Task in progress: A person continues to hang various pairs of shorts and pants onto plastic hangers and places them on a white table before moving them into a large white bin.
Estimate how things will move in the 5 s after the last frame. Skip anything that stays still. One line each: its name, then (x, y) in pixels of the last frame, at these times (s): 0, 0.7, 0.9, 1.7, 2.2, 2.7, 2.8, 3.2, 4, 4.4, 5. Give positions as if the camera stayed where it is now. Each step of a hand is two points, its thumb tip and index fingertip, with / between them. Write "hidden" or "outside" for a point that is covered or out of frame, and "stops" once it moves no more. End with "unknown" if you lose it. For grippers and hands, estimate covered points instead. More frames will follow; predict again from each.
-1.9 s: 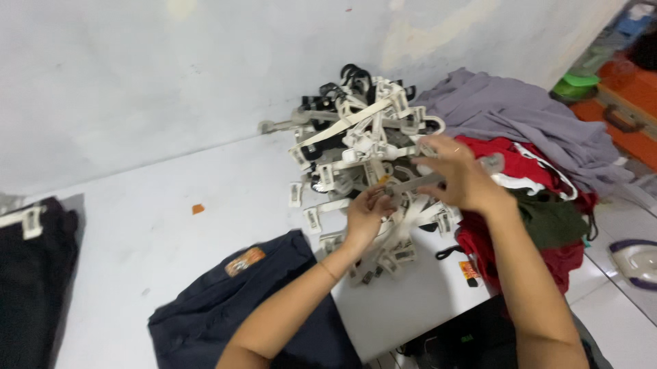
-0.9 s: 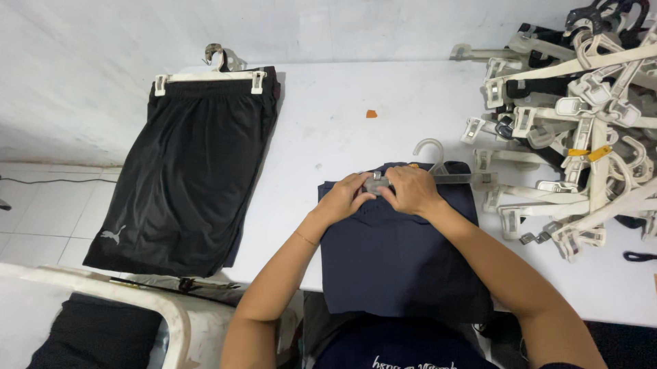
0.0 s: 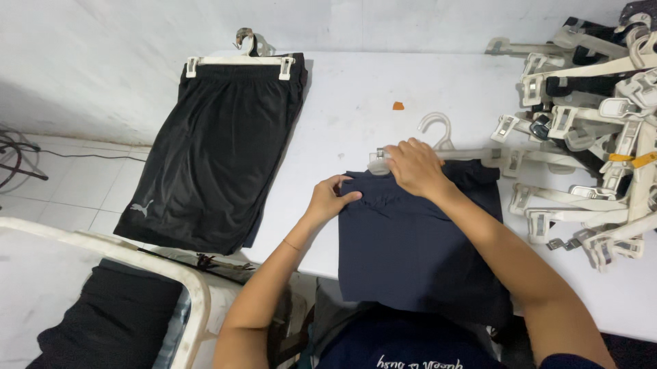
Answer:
translucent grey clip hanger: (441, 154) (418, 168) (418, 168) (418, 167) (418, 164) (425, 162) (424, 160) (418, 171) (428, 171) (426, 166) (420, 171)
left hand: (360, 196)/(352, 182) (353, 189)/(343, 180) (351, 186)/(347, 173) (356, 189)/(350, 173) (355, 195)/(353, 173) stops
right hand: (391, 161)/(390, 151) (369, 174)/(362, 171) (369, 173)/(362, 172) (362, 178)/(353, 174) (363, 182)/(358, 169) (364, 172)/(369, 171) (364, 174)/(370, 174) (362, 182)/(371, 184) (373, 167)/(378, 162) (367, 166)/(368, 163) (370, 197)/(367, 188)

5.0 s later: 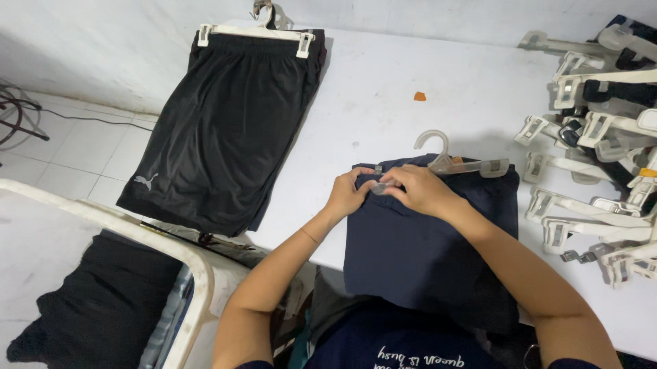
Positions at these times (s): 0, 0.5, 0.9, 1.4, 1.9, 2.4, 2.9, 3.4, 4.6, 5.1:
right hand: (387, 190)/(385, 180) (378, 182)/(379, 178) (385, 185)/(385, 180) (380, 189)/(380, 181) (381, 174)/(381, 165) (379, 171)/(379, 162) (377, 174)/(378, 173) (377, 183)/(378, 177) (381, 184)/(380, 179) (380, 184)/(383, 183)

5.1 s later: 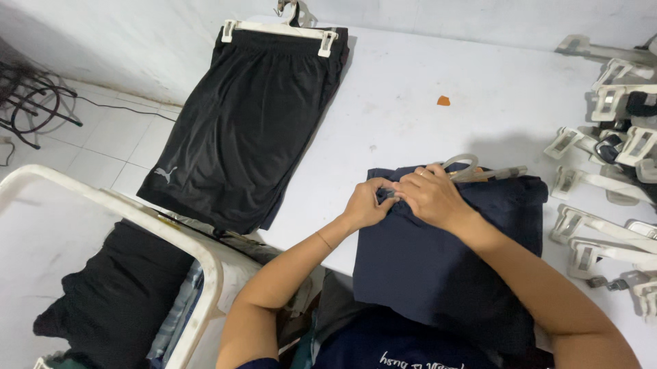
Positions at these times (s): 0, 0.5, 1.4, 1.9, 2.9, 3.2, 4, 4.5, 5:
navy blue shorts: (448, 254) (446, 252) (461, 254) (455, 253) (461, 258) stops
left hand: (397, 199)/(395, 189) (395, 194)/(393, 184) (407, 178)/(399, 163) (510, 197)/(518, 166) (527, 164)/(509, 158) (528, 167)/(510, 160) (524, 178)/(508, 168) (526, 175)/(510, 167) (518, 193)/(519, 176)
right hand: (395, 191)/(399, 190) (397, 197)/(395, 177) (515, 178)/(517, 159) (521, 185)/(520, 170) (517, 196)/(529, 185) (515, 204)/(522, 191) (564, 181)/(572, 181) (518, 195)/(532, 191) (539, 180)/(542, 183)

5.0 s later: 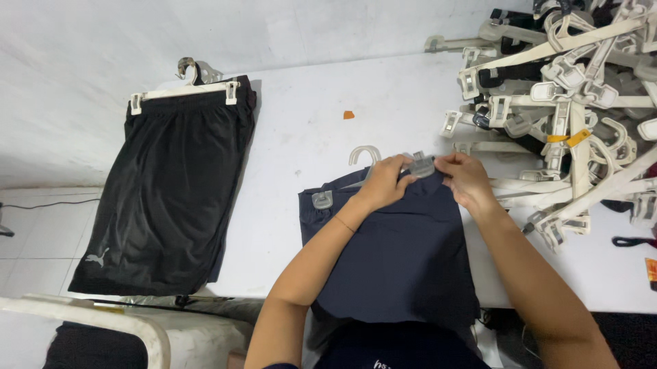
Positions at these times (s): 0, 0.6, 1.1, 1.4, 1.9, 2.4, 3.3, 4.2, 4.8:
translucent grey clip hanger: (369, 181) (373, 173) (371, 173) (369, 173) (366, 174) (372, 176) (374, 161) (294, 85) (275, 90)
navy blue shorts: (395, 248) (390, 252) (391, 253) (390, 253) (391, 253) (392, 250) (379, 247) (313, 166) (293, 173)
left hand: (414, 177)/(411, 162) (409, 187)/(402, 161) (402, 177)/(391, 167) (392, 165)/(389, 164) (410, 172)/(401, 164) (414, 176)/(407, 172) (364, 191)/(312, 192) (311, 297)/(308, 301) (280, 245)/(268, 242)
right hand: (433, 160)/(437, 162) (423, 162)/(438, 152) (427, 165)/(427, 149) (424, 166)/(427, 148) (423, 168)/(427, 142) (413, 157)/(425, 163) (430, 164)/(427, 149) (331, 91)/(334, 86) (313, 90)/(313, 82)

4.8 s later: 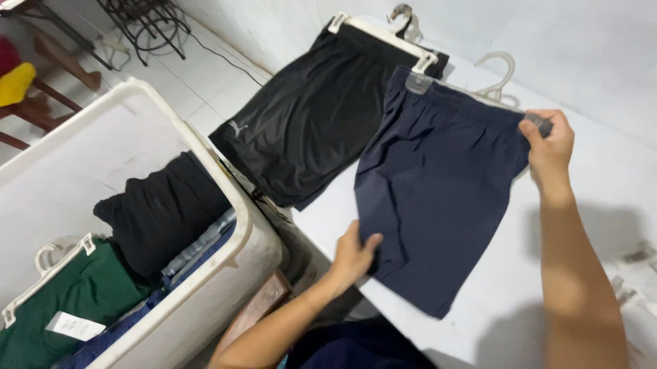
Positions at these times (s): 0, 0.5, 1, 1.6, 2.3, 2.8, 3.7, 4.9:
translucent grey clip hanger: (483, 98) (418, 40) (393, 40) (381, 46) (362, 56) (361, 63) (351, 81) (508, 271)
navy blue shorts: (436, 187) (328, 113) (334, 107) (328, 115) (305, 118) (298, 125) (290, 134) (399, 220)
stack of black shorts on hangers: (313, 113) (313, 113) (313, 113) (323, 141) (303, 141) (297, 143) (281, 150) (384, 214)
left hand: (377, 238)/(368, 225) (224, 129)/(201, 114) (269, 126)/(260, 108) (292, 136)/(292, 119) (389, 67)/(361, 58) (389, 72)/(364, 53) (399, 89)/(364, 86) (496, 350)/(496, 268)
right hand: (523, 124)/(530, 116) (448, 63)/(455, 63) (408, 63)/(428, 60) (399, 83)/(413, 79) (400, 91)/(403, 96) (425, 68)/(430, 62) (405, 115)/(401, 102) (472, 350)/(488, 330)

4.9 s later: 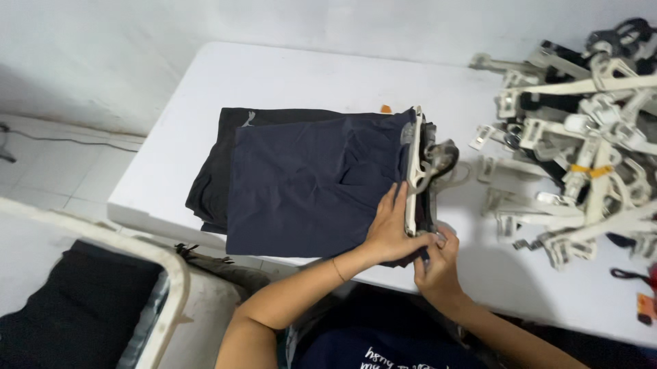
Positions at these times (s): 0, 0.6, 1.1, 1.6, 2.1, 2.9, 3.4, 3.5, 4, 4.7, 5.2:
translucent grey clip hanger: (412, 179) (429, 184) (438, 189) (437, 190) (426, 188) (422, 184) (438, 186) (441, 185) (443, 187) (434, 185) (452, 183)
navy blue shorts: (318, 187) (332, 187) (340, 186) (342, 184) (336, 184) (332, 187) (349, 192) (354, 191) (349, 176) (336, 177) (349, 182)
stack of black shorts on hangers: (303, 184) (315, 185) (322, 183) (326, 181) (321, 182) (319, 189) (336, 199) (340, 199) (338, 202) (331, 196) (346, 197)
left hand: (432, 236)/(403, 182) (456, 190)/(455, 188) (473, 193)/(469, 187) (475, 202)/(469, 185) (477, 197)/(463, 181) (460, 196)/(440, 170) (253, 142)/(230, 151) (264, 141)/(242, 146) (269, 109)/(254, 114) (349, 253)/(344, 202) (484, 265)/(459, 196)
right hand: (421, 254)/(423, 232) (492, 214)/(498, 196) (492, 186)/(493, 166) (488, 189)/(480, 172) (469, 192)/(471, 186) (465, 166)/(445, 156) (469, 187)/(473, 180) (475, 186)/(475, 182) (482, 194)/(476, 191) (475, 190)/(468, 184) (497, 187)/(486, 174)

